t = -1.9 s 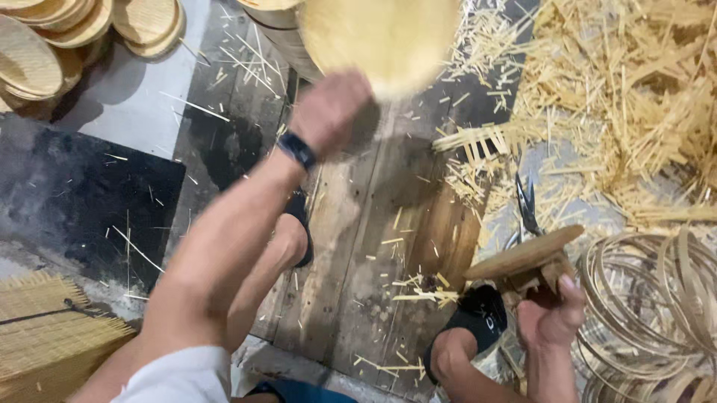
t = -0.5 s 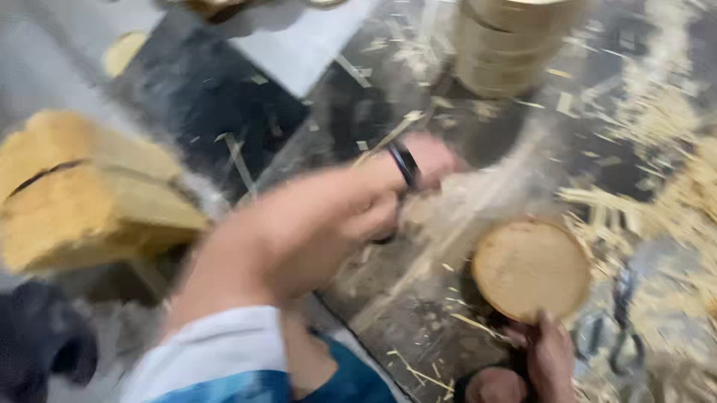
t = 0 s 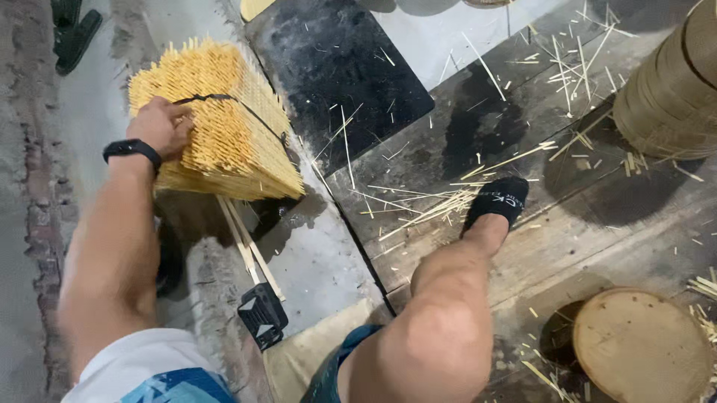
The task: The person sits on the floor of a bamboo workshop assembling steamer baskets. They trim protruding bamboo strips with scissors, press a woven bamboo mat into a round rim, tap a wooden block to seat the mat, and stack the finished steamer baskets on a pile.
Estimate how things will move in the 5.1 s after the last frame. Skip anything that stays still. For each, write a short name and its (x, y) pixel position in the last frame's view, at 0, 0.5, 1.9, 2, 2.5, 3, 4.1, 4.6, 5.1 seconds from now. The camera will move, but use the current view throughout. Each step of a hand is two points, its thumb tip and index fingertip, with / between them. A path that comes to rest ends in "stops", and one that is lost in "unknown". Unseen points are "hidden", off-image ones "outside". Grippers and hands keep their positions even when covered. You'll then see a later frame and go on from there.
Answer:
large metal scissors: outside outside outside outside outside (617, 189) (713, 205) outside outside
bundle of woven bamboo mats: (215, 125) (221, 129) (473, 147) (470, 147) (475, 147) (475, 149) (488, 145) (488, 145) (501, 115)
black tie strap: (222, 98) (244, 113) (529, 117) (523, 116) (533, 116) (540, 111) (484, 49) (304, 185) (304, 185)
left hand: (191, 119)/(184, 99) (211, 104)/(192, 114) (494, 134)/(484, 129) (492, 127)/(483, 129) (512, 127)/(505, 132) (528, 114)/(524, 123) (481, 76)/(481, 83) (355, 201)/(312, 185) (428, 152)/(441, 154)
right hand: (600, 383)/(587, 377) outside outside outside outside (593, 210)/(646, 211) (692, 243)/outside outside outside

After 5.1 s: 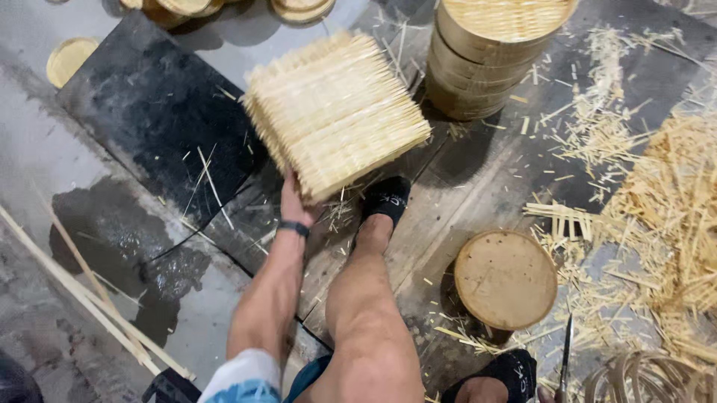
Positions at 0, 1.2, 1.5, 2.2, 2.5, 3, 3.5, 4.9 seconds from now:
large metal scissors: (565, 367) (585, 333) (590, 349) stops
bundle of woven bamboo mats: (334, 114) (349, 114) stops
square woven bamboo mat: hidden (452, 113) (581, 325) (520, 310) (515, 305) (499, 302) (518, 314) (518, 314)
square woven bamboo mat: hidden hidden hidden (340, 79) (311, 153) stops
left hand: (287, 165)/(304, 162) (385, 125)/(386, 120) (462, 329)/(489, 320) (401, 250)/(402, 211) (426, 259)/(412, 218) (423, 259)/(422, 249) (422, 239)/(406, 212) (584, 303)/(547, 339)
right hand: (536, 359)/(552, 378) (567, 349)/(562, 347) (608, 371)/(549, 331) (520, 315)/(527, 314) (520, 315)/(527, 316) (507, 324)/(519, 319) outside (570, 365)/(588, 369)

